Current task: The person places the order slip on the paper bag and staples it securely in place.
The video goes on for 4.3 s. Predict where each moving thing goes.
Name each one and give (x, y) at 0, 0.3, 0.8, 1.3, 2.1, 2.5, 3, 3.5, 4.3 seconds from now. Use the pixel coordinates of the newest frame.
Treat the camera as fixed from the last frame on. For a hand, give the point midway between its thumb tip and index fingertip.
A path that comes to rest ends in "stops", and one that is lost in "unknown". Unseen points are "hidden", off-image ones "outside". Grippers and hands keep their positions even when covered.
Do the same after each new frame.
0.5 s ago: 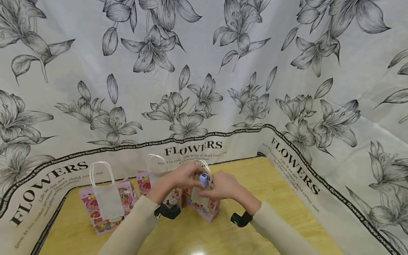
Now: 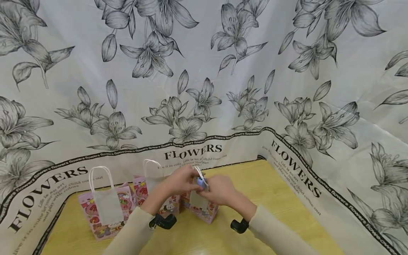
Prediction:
small blue stapler: (202, 183) (204, 184) (212, 185) (208, 185) (205, 183) (206, 184) (203, 183) (203, 184) (202, 189)
left hand: (209, 183) (203, 174) (212, 182) (215, 187) (214, 184) (214, 185) (212, 185) (212, 187) (211, 190)

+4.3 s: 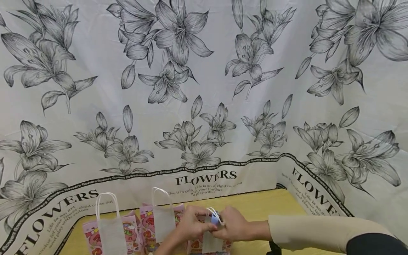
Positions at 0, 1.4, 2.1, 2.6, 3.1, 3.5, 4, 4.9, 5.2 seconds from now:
small blue stapler: (215, 220) (214, 219) (210, 219) (210, 222) (207, 224) (205, 222) (204, 220) (198, 222) (193, 221)
pink paper gift bag with white order slip: (210, 242) (209, 243) (207, 243) (208, 241) (203, 244) stops
left hand: (225, 222) (223, 221) (220, 222) (219, 223) (216, 227) (215, 223) (213, 219) (208, 225) (205, 221)
right hand: (223, 228) (218, 228) (218, 228) (220, 227) (218, 231) (214, 229) (213, 229) (211, 229) (216, 229)

